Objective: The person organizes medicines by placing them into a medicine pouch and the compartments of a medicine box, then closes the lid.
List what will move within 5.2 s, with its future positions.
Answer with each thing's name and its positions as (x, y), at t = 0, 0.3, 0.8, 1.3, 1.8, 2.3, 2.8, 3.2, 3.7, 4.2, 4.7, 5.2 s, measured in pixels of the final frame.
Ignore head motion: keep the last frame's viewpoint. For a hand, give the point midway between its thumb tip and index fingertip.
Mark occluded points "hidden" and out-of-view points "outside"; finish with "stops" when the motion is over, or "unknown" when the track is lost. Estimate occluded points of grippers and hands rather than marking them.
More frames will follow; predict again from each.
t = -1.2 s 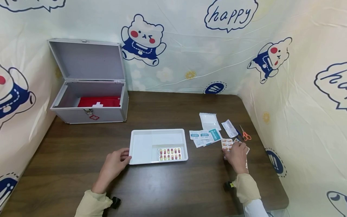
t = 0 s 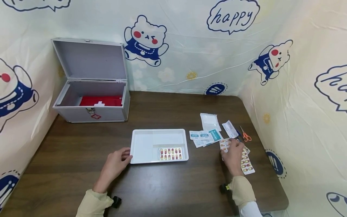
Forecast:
orange pill blister pack: (226, 148) (226, 149) (228, 148) (218, 148) (204, 146) (195, 146) (185, 147) (176, 148) (169, 151) stops
right hand: (222, 146) (223, 145) (225, 143) (215, 141) (200, 140) (189, 140) (178, 141) (170, 144) (162, 148) (164, 148) (191, 141) (223, 141)

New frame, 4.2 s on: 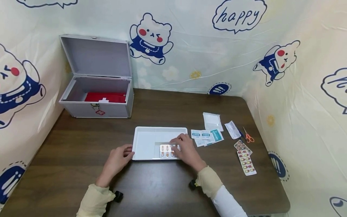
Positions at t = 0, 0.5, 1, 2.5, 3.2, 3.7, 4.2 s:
red and yellow capsule blister pack: (247, 162) (247, 162) (247, 162) (248, 162) (229, 149) (207, 142) (187, 146)
right hand: (166, 146) (193, 140) (225, 141) (246, 160) (226, 148) (203, 141) (183, 142)

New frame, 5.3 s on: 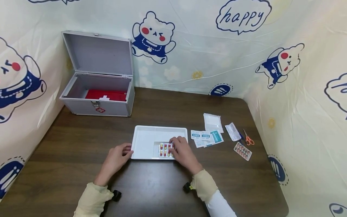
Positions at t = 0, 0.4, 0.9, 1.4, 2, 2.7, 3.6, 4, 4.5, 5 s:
square white gauze packet: (213, 123) (213, 123) (213, 123) (213, 123) (211, 122) (210, 117) (190, 119) (167, 130) (147, 139) (145, 142)
right hand: (165, 146) (164, 148) (182, 143) (206, 126) (211, 118) (210, 113) (188, 113) (162, 125) (140, 133) (141, 134)

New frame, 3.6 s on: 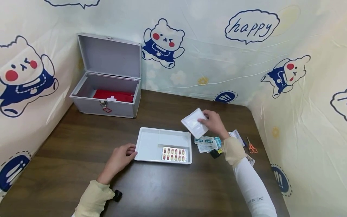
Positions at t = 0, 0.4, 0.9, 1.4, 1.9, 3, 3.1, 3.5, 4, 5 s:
square white gauze packet: (196, 123) (173, 133) (152, 141) (150, 144) stops
right hand: (194, 118) (167, 127) (146, 135) (147, 136) (149, 156) (171, 143) (175, 141) (195, 135) (198, 138) (200, 137)

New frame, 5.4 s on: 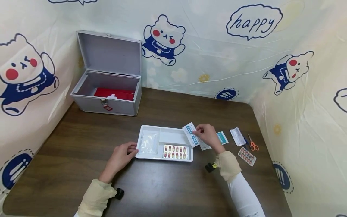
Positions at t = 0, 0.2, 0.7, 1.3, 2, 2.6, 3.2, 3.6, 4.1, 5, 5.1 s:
blue-labeled twin wipe packet: (192, 135) (187, 135) (174, 136) (164, 139) (153, 140) (148, 143) stops
white twin wipe packet: (205, 145) (205, 145) (205, 145) (205, 145) (205, 145) (205, 145) (205, 145) (205, 145) (211, 144) stops
right hand: (189, 133) (183, 133) (171, 134) (160, 135) (150, 133) (148, 138) (174, 132) (200, 131) (205, 140) stops

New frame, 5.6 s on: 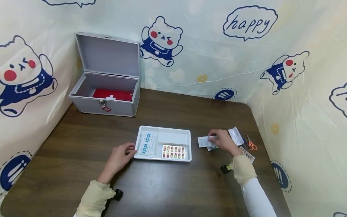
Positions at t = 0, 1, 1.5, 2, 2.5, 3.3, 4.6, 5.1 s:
white twin wipe packet: (208, 141) (194, 137) (181, 136) (169, 137) (159, 138) (153, 140) (146, 144) (148, 144)
right hand: (203, 139) (189, 134) (178, 134) (165, 135) (156, 136) (151, 134) (147, 142) (175, 138)

